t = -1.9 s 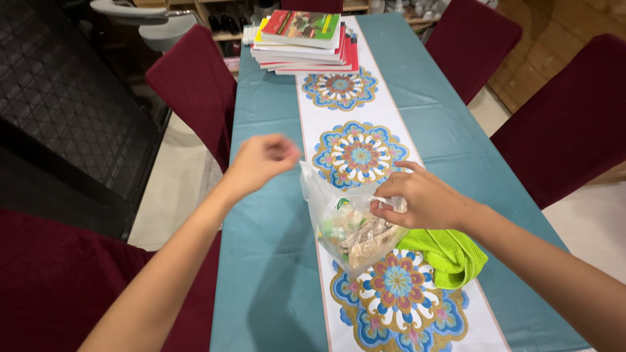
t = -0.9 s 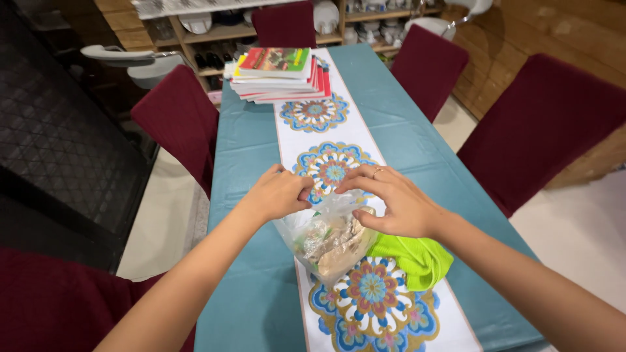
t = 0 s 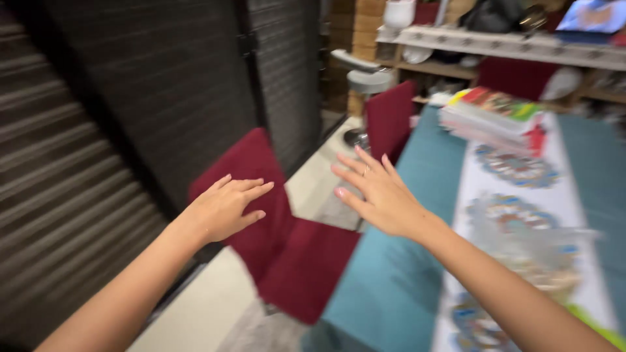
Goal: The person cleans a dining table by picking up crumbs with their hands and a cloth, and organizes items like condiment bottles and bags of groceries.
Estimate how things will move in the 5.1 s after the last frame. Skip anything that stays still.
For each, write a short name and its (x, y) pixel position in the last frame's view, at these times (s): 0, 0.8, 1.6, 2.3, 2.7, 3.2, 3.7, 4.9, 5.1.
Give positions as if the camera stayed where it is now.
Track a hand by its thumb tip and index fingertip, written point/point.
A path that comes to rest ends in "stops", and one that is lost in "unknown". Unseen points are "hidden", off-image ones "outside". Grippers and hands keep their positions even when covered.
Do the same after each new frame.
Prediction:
maroon covered dining chair: (269, 225) (269, 225) (282, 212) (270, 216) (302, 222) (352, 212) (365, 204) (388, 202) (397, 203)
left hand: (262, 214)/(271, 182) (201, 161)/(213, 138) (292, 165)/(311, 160) (289, 164)/(305, 160) (335, 184)/(353, 181) (403, 179)/(427, 178) (398, 182)/(419, 188) (441, 192)/(464, 195) (450, 194)/(473, 199)
right hand: (339, 195)/(334, 169) (246, 163)/(257, 148) (252, 187)/(284, 197) (245, 222)/(270, 206) (291, 252)/(320, 228) (361, 232)/(387, 211) (366, 233)/(390, 220) (400, 244)/(420, 232) (407, 245)/(427, 235)

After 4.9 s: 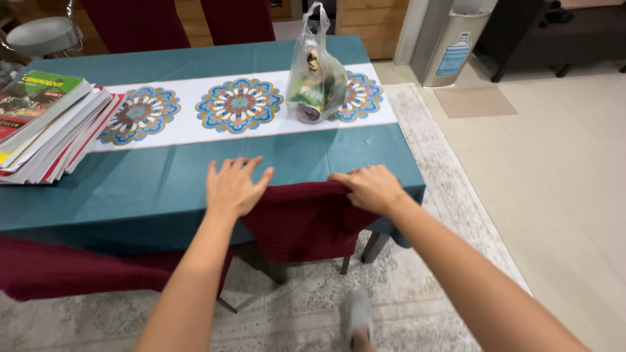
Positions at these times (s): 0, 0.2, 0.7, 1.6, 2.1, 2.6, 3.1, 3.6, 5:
maroon covered dining chair: (305, 221) (301, 211) (298, 217) (231, 222) stops
maroon covered dining chair: (88, 271) (88, 271) (88, 271) (104, 287) (140, 270) (125, 265) (126, 247) (170, 217) hidden
left hand: (270, 171)/(259, 158) (264, 168)/(256, 155) (230, 184)/(221, 161) (1, 306)/outside (80, 266)/(81, 216) (66, 222)/(75, 197) (84, 201)/(84, 177) (161, 192)/(161, 174) (449, 75)/(472, 46)
right hand: (351, 194)/(331, 180) (342, 193)/(325, 178) (318, 199)/(317, 181) (80, 289)/(92, 269) (173, 249)/(164, 227) (181, 238)/(171, 219) (193, 215)/(185, 197) (258, 165)/(256, 144) (547, 64)/(558, 19)

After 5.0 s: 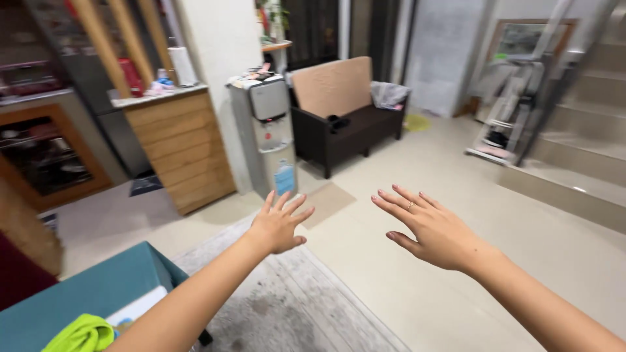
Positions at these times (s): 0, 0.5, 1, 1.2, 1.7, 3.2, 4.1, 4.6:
maroon covered dining chair: (20, 274) (20, 274) (20, 274) (20, 274) (20, 274) outside outside outside
left hand: (305, 242)/(312, 208) (187, 173)/(185, 143) (99, 165)/(74, 148) (70, 156)/(47, 141) outside outside outside outside
right hand: (387, 236)/(372, 196) (256, 144)/(240, 126) (185, 131)/(166, 118) (149, 123)/(131, 111) (43, 134)/(18, 128) outside outside outside

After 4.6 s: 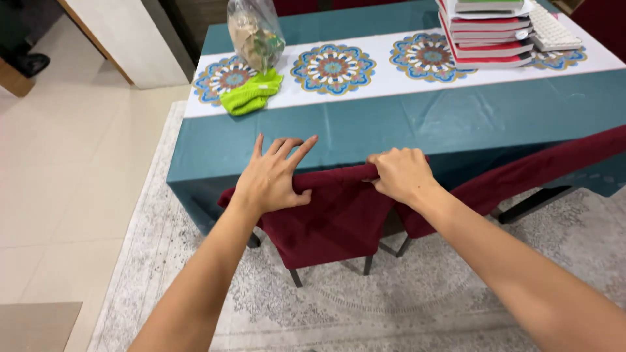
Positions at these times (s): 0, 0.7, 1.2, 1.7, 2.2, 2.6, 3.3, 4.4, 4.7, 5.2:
maroon covered dining chair: (323, 217) (302, 226) (308, 201) (300, 195) (310, 200) (290, 190) stops
maroon covered dining chair: (528, 176) (528, 176) (528, 176) (528, 176) (528, 176) (528, 176) (487, 170) (401, 55) stops
left hand: (308, 194)/(314, 134) (263, 210)/(280, 165) (283, 178)/(289, 149) (268, 169)/(275, 136) (301, 197)/(312, 139) (456, 186)/(464, 134) (441, 151)/(453, 126) (180, 166)/(173, 138) (128, 174)/(120, 153) (141, 119)/(140, 107)
right hand: (376, 180)/(371, 168) (344, 201)/(336, 185) (353, 164)/(350, 154) (330, 158)/(336, 147) (370, 181)/(365, 157) (536, 188)/(520, 142) (490, 145)/(490, 133) (282, 124)/(277, 114) (220, 130)/(214, 113) (244, 122)/(242, 98)

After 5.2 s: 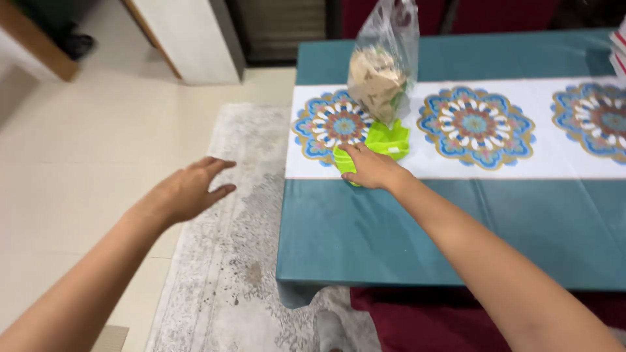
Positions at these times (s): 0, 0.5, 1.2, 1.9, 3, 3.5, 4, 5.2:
clear plastic bag of scraps: (383, 70) (383, 70) (383, 70) (407, 109) (321, 59) (361, 146) (348, 260) hidden
lime green cloth: (377, 147) (376, 139) (383, 92) (417, 101) (355, 129) (333, 251) outside hidden
left hand: (236, 185)/(231, 163) (231, 126)/(239, 110) (316, 59)/(338, 39) (435, 66)/(439, 69) (378, 25)/(369, 39) (400, 118)/(390, 121) (423, 263)/(416, 276) unknown
right hand: (343, 179)/(340, 146) (363, 171)/(363, 150) (400, 64)/(409, 71) (440, 59)/(456, 72) (339, 124)/(342, 115) (321, 224)/(337, 223) (205, 333)/outside unknown

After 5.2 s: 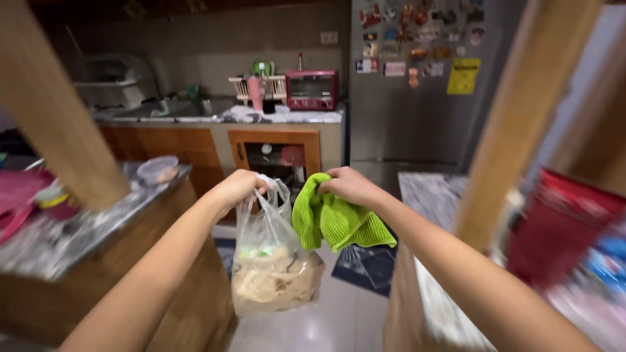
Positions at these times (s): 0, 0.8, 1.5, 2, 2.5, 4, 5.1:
clear plastic bag of scraps: (274, 262) (264, 181) (262, 143) (273, 119) (274, 134) (283, 138) (241, 166)
lime green cloth: (337, 219) (309, 168) (298, 131) (321, 117) (321, 117) hidden hidden
left hand: (270, 181)/(258, 190) (257, 133)/(253, 138) (254, 108)/(250, 112) (259, 102)/(255, 102) (251, 105)/(248, 110) (253, 108)/(249, 117) (196, 163)/(187, 166)
right hand: (320, 187)/(320, 184) (294, 133)/(293, 128) (289, 104)/(289, 99) (266, 100)/(263, 99) (271, 100)/(270, 102) (266, 106)/(263, 101) (231, 108)/(241, 116)

